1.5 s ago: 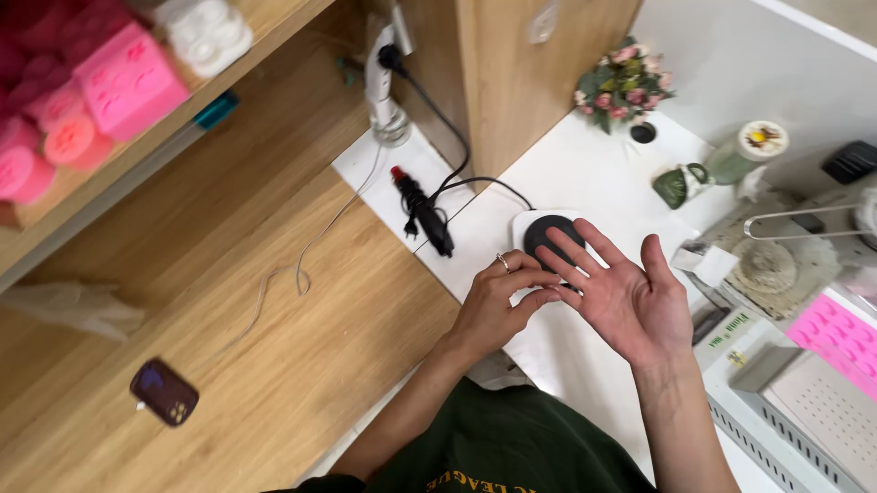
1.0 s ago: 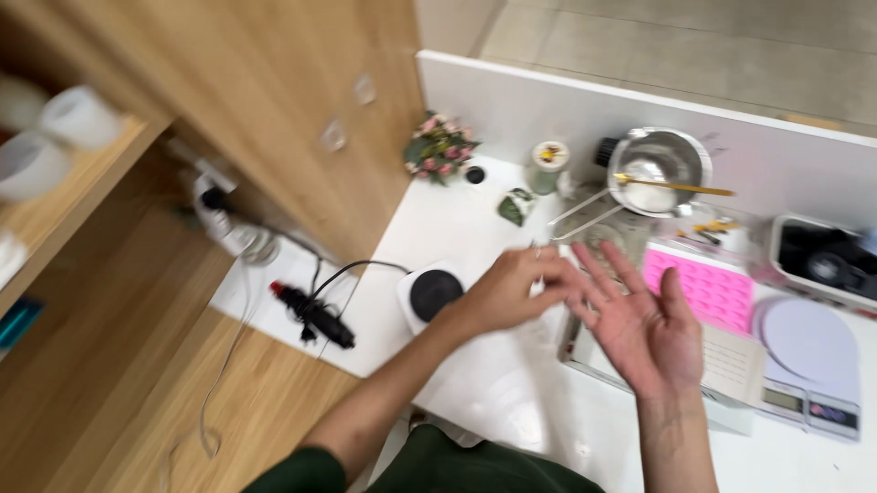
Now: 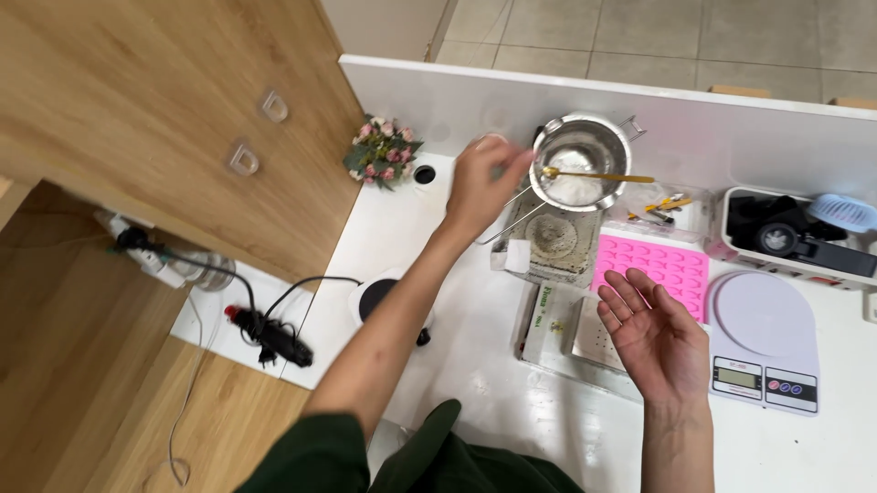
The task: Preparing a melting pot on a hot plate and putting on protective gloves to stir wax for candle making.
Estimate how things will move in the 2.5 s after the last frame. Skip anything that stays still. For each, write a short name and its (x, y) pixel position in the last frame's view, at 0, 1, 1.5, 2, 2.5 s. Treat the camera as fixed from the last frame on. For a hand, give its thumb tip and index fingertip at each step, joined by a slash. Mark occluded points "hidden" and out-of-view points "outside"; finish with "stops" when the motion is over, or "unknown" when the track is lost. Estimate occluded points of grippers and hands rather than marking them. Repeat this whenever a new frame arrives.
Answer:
white electric hot plate: (380, 303) (388, 305) (403, 311) (408, 322) (408, 322)
left hand: (535, 162)/(522, 166) (356, 454)/(356, 449) (316, 446)/(319, 444) (321, 453)/(324, 452) outside
right hand: (663, 288)/(632, 274) (439, 291)/(437, 297) (457, 305)/(459, 307) (483, 345)/(490, 341) (423, 417)/(435, 418)

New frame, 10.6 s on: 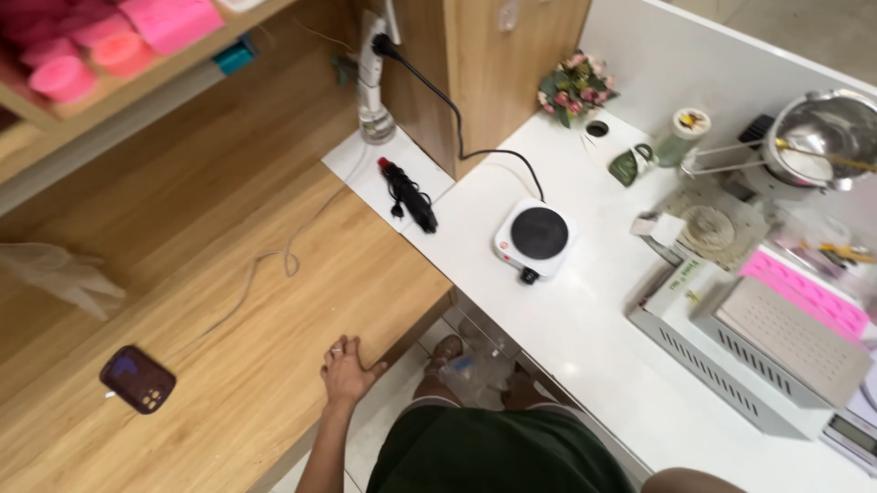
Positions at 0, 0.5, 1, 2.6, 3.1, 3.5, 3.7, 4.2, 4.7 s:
steel melting pot with wire handle: (824, 140) (824, 140) (824, 140) (604, 204) (540, 233) (545, 228) stops
gold stirring spoon: (828, 156) (828, 156) (828, 156) (622, 211) (555, 235) stops

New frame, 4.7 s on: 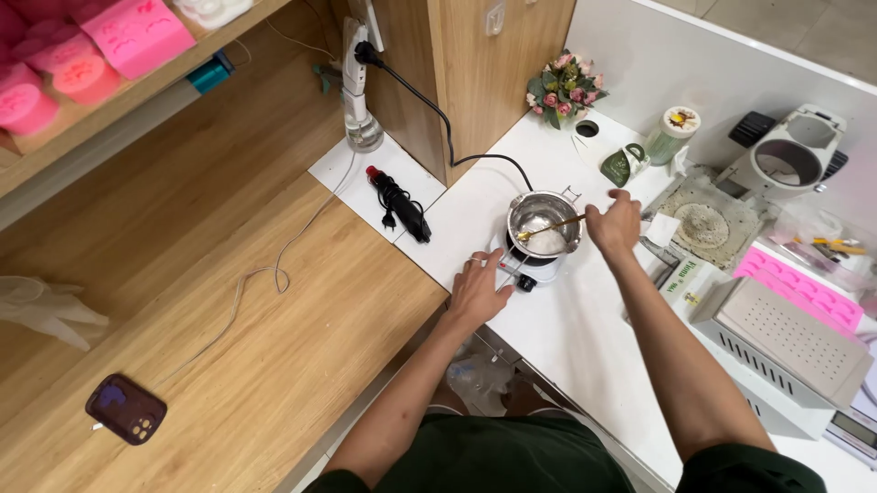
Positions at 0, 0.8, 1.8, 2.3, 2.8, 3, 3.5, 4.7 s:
left hand: (509, 289)/(497, 249) (509, 273)/(504, 246) (510, 275)/(504, 250) (512, 272)/(504, 248) (513, 273)/(506, 250) (513, 274)/(505, 250) (511, 273)/(503, 250) (510, 258)/(480, 249)
right hand: (589, 205)/(609, 195) (574, 197)/(581, 205) (591, 182)/(592, 196) (583, 182)/(587, 190) (580, 215)/(585, 223) (584, 209)/(587, 216) (581, 211)/(586, 216) (578, 236)/(587, 237)

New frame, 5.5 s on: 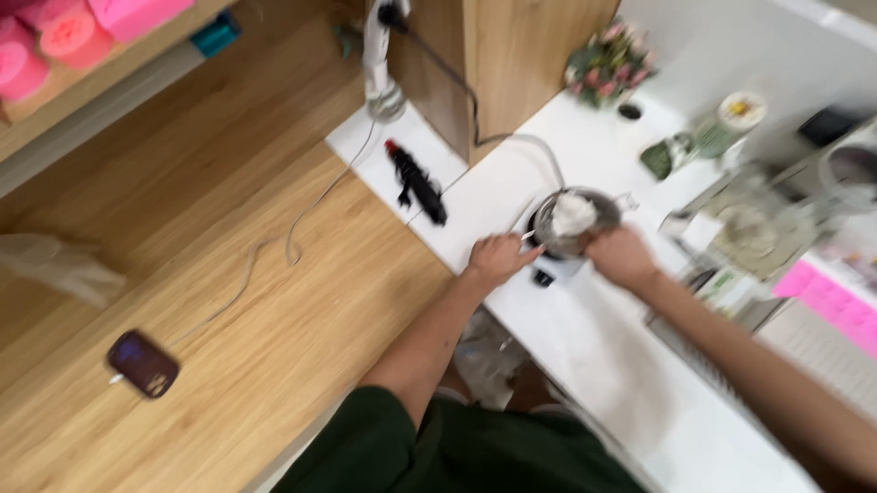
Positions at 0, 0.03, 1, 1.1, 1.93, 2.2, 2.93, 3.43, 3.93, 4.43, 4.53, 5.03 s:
translucent disposable glove: (62, 267) (62, 267) (62, 267) (62, 267) (62, 267) (62, 267) (62, 267) (62, 267) (62, 267) (57, 279) (58, 288) (181, 291)
translucent disposable glove: hidden hidden hidden hidden hidden hidden hidden hidden outside (39, 295) (41, 301) (128, 333)
left hand: (539, 254)/(512, 250) (539, 252)/(512, 250) (501, 280)/(482, 256) (476, 306)/(463, 294) (428, 380)/(429, 382) (434, 389)/(430, 390) (509, 418)/(492, 355) (502, 428)/(503, 396) (251, 364)/(250, 358) (54, 258)/(34, 250) (3, 258)/outside (169, 300)/(155, 284)
right hand: (595, 258)/(590, 250) (597, 254)/(592, 246) (631, 235)/(626, 236) (628, 235)/(621, 237) (619, 246)/(611, 238) (624, 229)/(631, 237) (499, 337)/(471, 344) (489, 375)/(478, 379) (433, 404)/(433, 400) (473, 391)/(478, 384) (476, 397)/(480, 389) (398, 360)/(404, 369)

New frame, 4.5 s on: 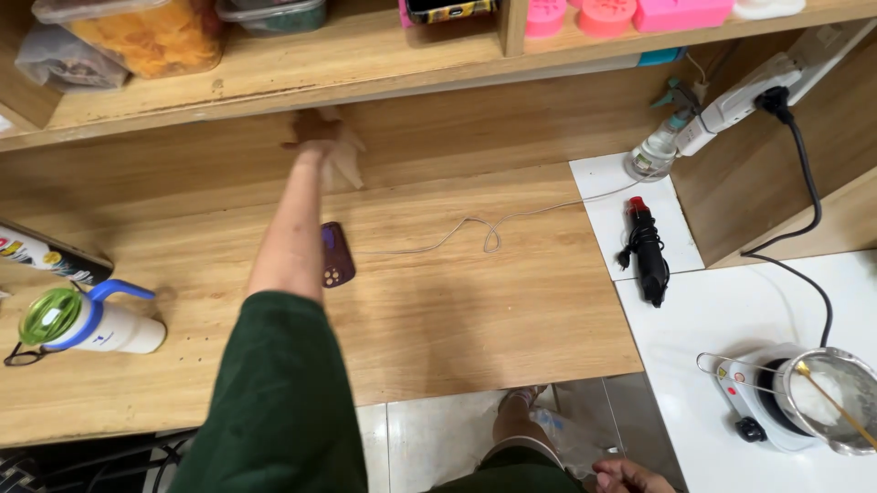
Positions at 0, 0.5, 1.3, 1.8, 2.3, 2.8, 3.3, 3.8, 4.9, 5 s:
translucent disposable glove: (341, 156) (482, 228) (735, 384) (765, 447) (753, 436) (725, 404) (731, 412) (720, 425) (716, 395) (693, 387)
translucent disposable glove: (345, 163) (494, 249) outside outside stops
left hand: (338, 116)/(321, 105) (477, 230)/(479, 212) (716, 359)/(738, 326) (733, 410)/(755, 403) (728, 431)/(737, 430) (699, 384)/(709, 378) (701, 375)/(721, 390) (700, 429)/(708, 438) (704, 398)/(721, 386) (687, 390)/(691, 380)
right hand: (600, 473)/(602, 467) (620, 407)/(607, 415) outside (793, 430)/(801, 443) (772, 446)/(781, 458) (708, 450)/(712, 458) (720, 443)/(727, 461) (735, 454)/(745, 453) (695, 435)/(705, 441) (677, 433)/(686, 443)

